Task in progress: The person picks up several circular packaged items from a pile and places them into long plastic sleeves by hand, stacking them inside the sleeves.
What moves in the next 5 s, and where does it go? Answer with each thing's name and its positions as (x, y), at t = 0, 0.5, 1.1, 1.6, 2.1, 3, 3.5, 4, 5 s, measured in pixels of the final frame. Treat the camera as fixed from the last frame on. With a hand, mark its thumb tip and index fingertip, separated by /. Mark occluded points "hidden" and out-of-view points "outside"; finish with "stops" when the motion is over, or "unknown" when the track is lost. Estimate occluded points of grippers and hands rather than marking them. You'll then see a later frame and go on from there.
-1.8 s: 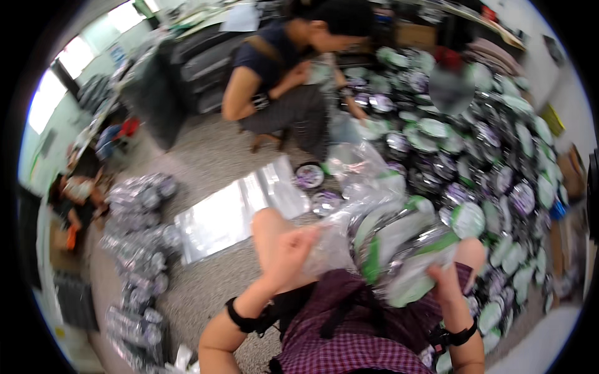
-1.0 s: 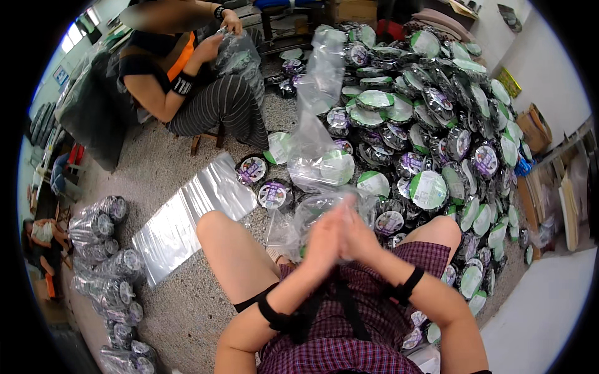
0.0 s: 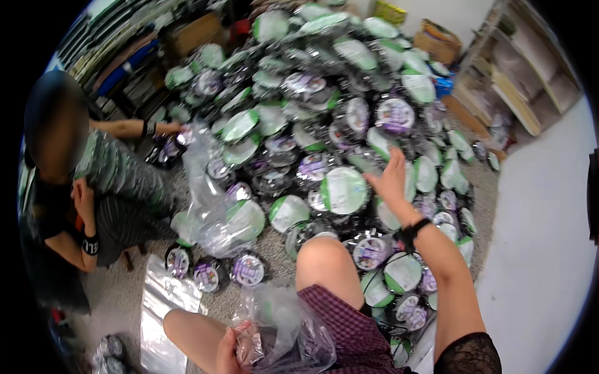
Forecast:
long clear plastic sleeve: (283, 332) (276, 329) (268, 327) (270, 341) (279, 340) (262, 337) (279, 325) (271, 322) outside
stack of round seaweed packets: (343, 190) (316, 215) (410, 171) (348, 235) (264, 333) (254, 322) (272, 313) (269, 319) outside
stack of round seaweed packets: (403, 272) (403, 272) (403, 272) (403, 272) (403, 272) (408, 284) (387, 291) (374, 303) (260, 373)
left hand: (225, 333)/(246, 327) (231, 334)/(249, 328) (209, 337)/(218, 328) (202, 338)/(216, 325) outside/(307, 369) (263, 331)/(262, 336) (283, 331)/(282, 325) (278, 326)/(276, 322) (201, 372)/(211, 356)
right hand: (369, 176)/(390, 152) (331, 215)/(323, 192) (420, 178)/(412, 176) (381, 265)/(359, 255) (282, 331)/(281, 321) (412, 273)/(413, 259) (391, 291)/(404, 274) (380, 248)/(387, 236) (309, 372)/(274, 356)

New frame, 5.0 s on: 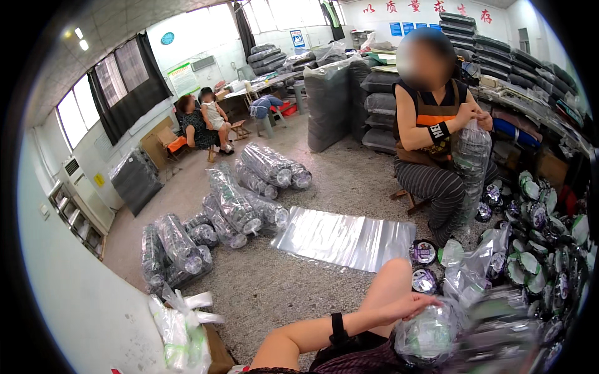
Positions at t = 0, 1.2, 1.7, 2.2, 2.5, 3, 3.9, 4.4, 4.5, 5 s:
long clear plastic sleeve: (429, 332) (455, 348) (443, 359) (427, 356) (438, 343) (437, 321) (434, 340) (437, 349) (438, 352) (436, 357)
stack of round seaweed packets: (501, 332) (447, 347) (432, 362) (415, 352) (424, 342) (427, 328) hidden hidden hidden hidden
stack of round seaweed packets: hidden hidden hidden outside (488, 371) (482, 288) (500, 325) (559, 274) (567, 281) outside
left hand: (434, 298)/(443, 304) (492, 265)/(516, 271) (478, 324)/(486, 325) (438, 348)/(441, 346) (436, 347)/(438, 348) (437, 341)/(431, 342) (445, 357)/(440, 358) (453, 322)/(460, 321) (456, 309)/(465, 316) outside
right hand: (469, 366)/(497, 338) outside outside unknown

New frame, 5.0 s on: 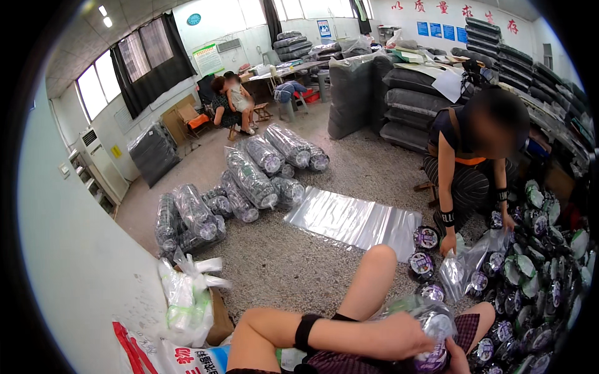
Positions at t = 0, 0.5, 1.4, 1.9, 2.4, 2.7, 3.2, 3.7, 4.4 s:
long clear plastic sleeve: (426, 327) (423, 307) (426, 306) (439, 286) (429, 286) (421, 287) (455, 281) (424, 313) (444, 311)
stack of round seaweed packets: (432, 344) (422, 304) (408, 302) (426, 285) (455, 247) (447, 237) hidden hidden hidden
stack of round seaweed packets: hidden hidden (460, 339) (441, 339) (435, 300) (437, 301) (468, 271) (432, 316) (450, 315)
left hand: (431, 351)/(431, 346) (418, 254)/(432, 252) (417, 306)/(416, 307) (434, 291)/(431, 295) (432, 305)/(438, 300) (433, 304)/(441, 297) (422, 228)/(432, 231) (462, 334)/(479, 320) (471, 299)/(479, 290)
right hand: (445, 340)/(435, 338) (435, 345)/(448, 324) (456, 341)/(475, 331) (443, 342)/(456, 334) (442, 302)/(443, 300) (444, 303)/(450, 300) (481, 312)/(494, 273) (445, 334)/(444, 321) (499, 348)/(505, 339)

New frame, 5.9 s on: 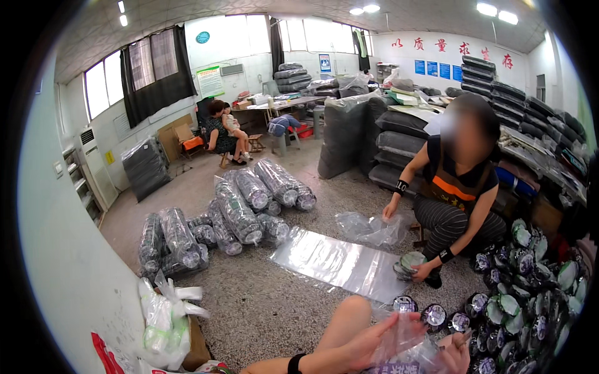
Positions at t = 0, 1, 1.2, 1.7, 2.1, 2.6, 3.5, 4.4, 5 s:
long clear plastic sleeve: (407, 351) (392, 353) (400, 360) (381, 360) (357, 364) outside (350, 359) (399, 364) (411, 344)
stack of round seaweed packets: (407, 363) (402, 356) (401, 355) (404, 347) (395, 351) (399, 354) (402, 342) hidden hidden
left hand: (405, 319)/(417, 313) outside/(429, 368) (420, 373)/outside (396, 335)/(404, 333) (366, 352)/(359, 350) (389, 353)/(399, 339) (378, 342)/(373, 339) (397, 301)/(388, 290) (380, 271)/(386, 267)
right hand: (458, 342)/(449, 337) (407, 350)/(411, 332) (415, 348)/(421, 342) (401, 355)/(417, 320) (411, 356)/(420, 355) (398, 342)/(402, 334) (404, 320)/(407, 317) outside (461, 276)/(459, 266)

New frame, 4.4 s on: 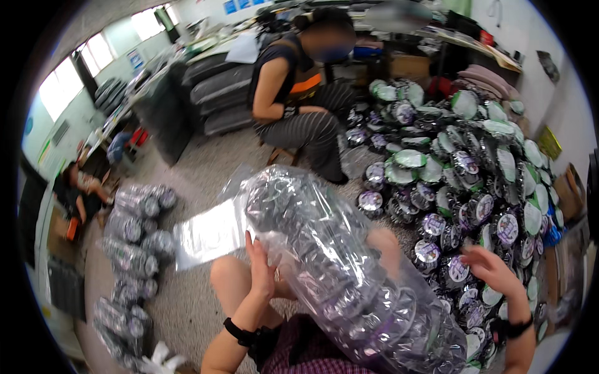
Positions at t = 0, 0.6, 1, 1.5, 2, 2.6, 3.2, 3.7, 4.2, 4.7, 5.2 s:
long clear plastic sleeve: (346, 276) (333, 257) (331, 264) (313, 251) (295, 254) (136, 294) (136, 294) (136, 294) hidden hidden hidden
long clear plastic sleeve: hidden hidden hidden hidden hidden (193, 224) (233, 188) (257, 193) (402, 194) (386, 330) (353, 271)
left hand: (256, 243)/(249, 235) (208, 233)/(223, 220) (213, 212)/(231, 205) (214, 211)/(222, 204) (177, 223)/(196, 214) (190, 322)/(196, 320) (287, 224)/(285, 225) (272, 213)/(272, 216) (390, 251)/(396, 261) (345, 241)/(351, 235) (413, 254)/(416, 236)
right hand: (470, 272)/(464, 252) (297, 177)/(298, 164) (263, 187)/(265, 175) (274, 218)/(264, 195) (436, 250)/(441, 224) (314, 290)/(305, 273) (396, 257)/(402, 239) (399, 283)/(411, 268) (409, 282)/(419, 275) (397, 350)/(389, 351) (399, 339)/(405, 345)

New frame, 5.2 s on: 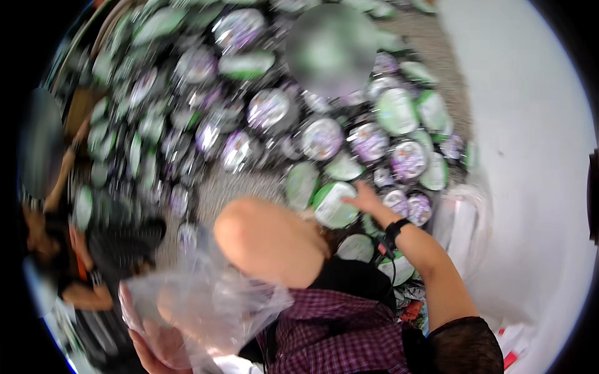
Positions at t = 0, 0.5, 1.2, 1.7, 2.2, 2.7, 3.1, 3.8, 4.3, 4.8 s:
long clear plastic sleeve: (206, 309) (246, 220) (224, 263) (228, 255) (228, 258) (117, 335) outside outside (237, 285) (232, 288)
stack of round seaweed packets: (336, 205) hidden hidden (339, 147) (334, 45) (195, 206) (232, 239) (217, 305) (284, 280) (329, 260)
round seaweed packet: hidden hidden hidden hidden hidden hidden hidden hidden (393, 302) (380, 261)
left hand: (136, 326)/(129, 288) (249, 210)/(229, 168) (254, 353)/(210, 265) (174, 305)/(162, 259) (150, 296)/(162, 286) (139, 296)/(143, 272) (254, 322)/(254, 302) (233, 322)/(256, 324) (215, 269)/(213, 247) (250, 296)/(238, 264)
right hand: (344, 199)/(357, 188) (301, 194)/(288, 176) (361, 239)/(352, 224) (354, 143)/(362, 122) (344, 45)/(340, 51) (241, 256)/(221, 217) (232, 237)/(232, 216) (279, 289)/(273, 274) (390, 309)/(391, 309) (365, 248)/(366, 251)

